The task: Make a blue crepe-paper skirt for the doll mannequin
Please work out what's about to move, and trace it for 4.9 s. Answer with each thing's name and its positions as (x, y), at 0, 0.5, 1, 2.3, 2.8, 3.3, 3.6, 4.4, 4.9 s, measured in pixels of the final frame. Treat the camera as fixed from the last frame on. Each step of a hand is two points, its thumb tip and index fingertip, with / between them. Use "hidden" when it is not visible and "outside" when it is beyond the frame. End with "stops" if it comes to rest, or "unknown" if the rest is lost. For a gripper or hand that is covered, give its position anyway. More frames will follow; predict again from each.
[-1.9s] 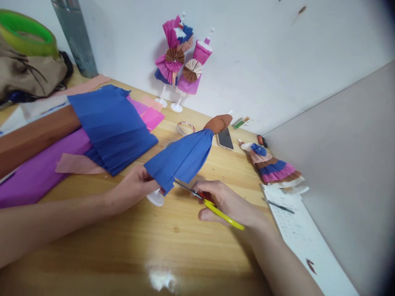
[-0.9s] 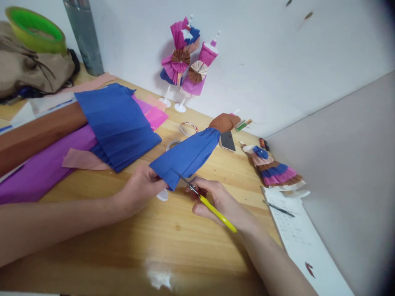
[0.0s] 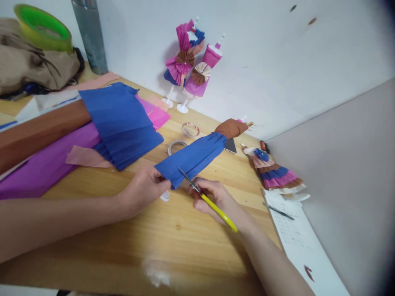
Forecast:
doll mannequin with brown top and blue skirt: (201, 151) (201, 152) (202, 152) (207, 153) (215, 156) (206, 156) (189, 134) (195, 136) (196, 140)
scissors with yellow and red handles: (202, 195) (203, 195) (203, 196) (284, 124) (293, 108) (272, 105) (278, 129) (211, 182) (209, 184)
left hand: (168, 182)/(164, 191) (170, 183)/(164, 190) (168, 183)/(165, 191) (166, 177)/(164, 184) (176, 182)/(175, 188) unknown
right hand: (192, 205)/(196, 200) (192, 206)/(199, 202) (191, 208)/(205, 203) (261, 119)/(264, 123) (260, 114)/(269, 108) (256, 104)/(254, 106) (256, 131)/(255, 131) (205, 199)/(197, 185) (206, 202)/(193, 186)

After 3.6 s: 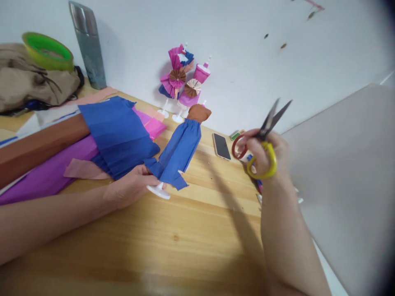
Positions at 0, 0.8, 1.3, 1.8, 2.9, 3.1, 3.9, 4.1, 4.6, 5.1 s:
doll mannequin with brown top and blue skirt: (183, 146) (188, 147) (189, 150) (190, 152) (190, 153) (186, 152) (189, 153) stops
scissors with yellow and red handles: (262, 140) (205, 190) (203, 192) (202, 193) (203, 194) (201, 196) (202, 194) stops
right hand: (243, 141)/(243, 141) (200, 207)/(193, 194) (200, 211)/(189, 195) (195, 209)/(190, 197) (192, 210)/(200, 202) (192, 211)/(198, 201) (193, 208)/(193, 200) (193, 207)/(193, 199) (192, 208)/(194, 200) (191, 208)/(198, 201)

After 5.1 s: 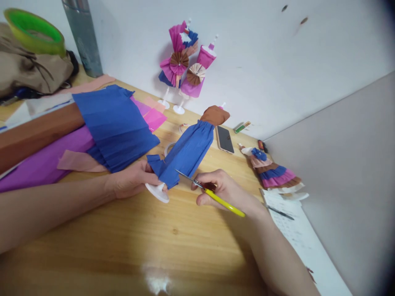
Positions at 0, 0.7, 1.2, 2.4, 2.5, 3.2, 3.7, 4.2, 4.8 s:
left hand: (165, 186)/(167, 185) (166, 186)/(168, 181) (168, 189)/(173, 178) (169, 192)/(170, 184) stops
right hand: (191, 203)/(198, 196) (197, 209)/(206, 199) (204, 208)/(202, 197) (199, 209)/(197, 198) (200, 209)/(197, 197) (195, 209)/(196, 199) (193, 205)/(197, 198) (193, 205)/(200, 200) (189, 204)/(202, 199)

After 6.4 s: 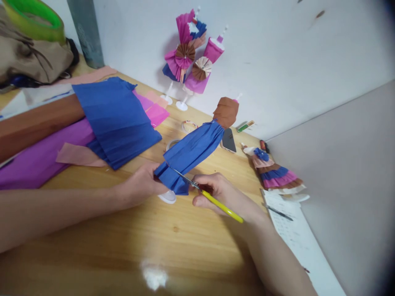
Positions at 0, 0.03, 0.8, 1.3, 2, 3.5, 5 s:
doll mannequin with brown top and blue skirt: (199, 144) (199, 144) (193, 136) (183, 131) (187, 135) (194, 145) (192, 144)
scissors with yellow and red handles: (202, 192) (202, 191) (203, 201) (224, 204) (210, 189) (210, 185) (211, 194)
blue crepe-paper scrap: (172, 180) (172, 180) (167, 188) (172, 197) stops
left hand: (176, 190)/(178, 185) (176, 190)/(177, 185) (177, 180)/(171, 179) (169, 170)/(170, 174) (172, 174)/(171, 178) (171, 179)/(171, 184) (171, 178)/(174, 181)
right hand: (189, 202)/(198, 199) (189, 202)/(198, 200) (189, 222)/(203, 207) (223, 228)/(213, 208) (202, 204)/(196, 192) (206, 200)/(198, 191) (211, 218)/(194, 196)

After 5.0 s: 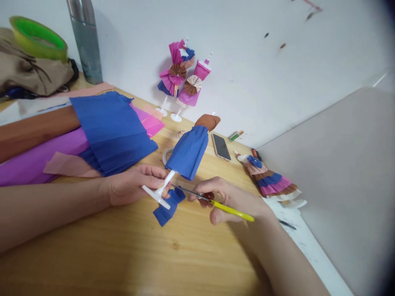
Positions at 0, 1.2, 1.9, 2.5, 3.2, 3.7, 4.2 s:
scissors with yellow and red handles: (212, 201) (216, 192) (213, 191) (216, 202) (208, 194) stops
right hand: (214, 227)/(193, 205) (218, 209)/(194, 198) (210, 211)/(195, 198) (226, 233)/(199, 212) (212, 210)/(192, 201) (209, 211)/(189, 201) (207, 210)/(190, 201)

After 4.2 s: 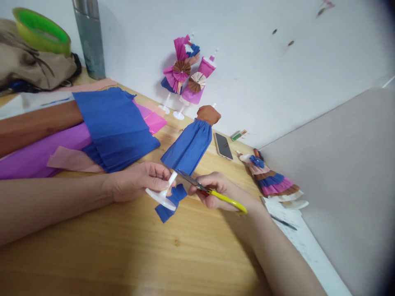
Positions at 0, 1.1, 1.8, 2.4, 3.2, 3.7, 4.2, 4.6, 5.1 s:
scissors with yellow and red handles: (209, 191) (208, 191) (212, 196) (210, 199) (201, 195) (201, 194) (197, 199) (200, 193) (199, 193)
right hand: (210, 207)/(192, 199) (202, 209)/(193, 199) (215, 215)/(193, 203) (213, 218)/(189, 204) (195, 211)/(186, 201) (196, 207)/(185, 198) (188, 216)/(183, 205) (191, 205)/(185, 199) (189, 206)/(184, 198)

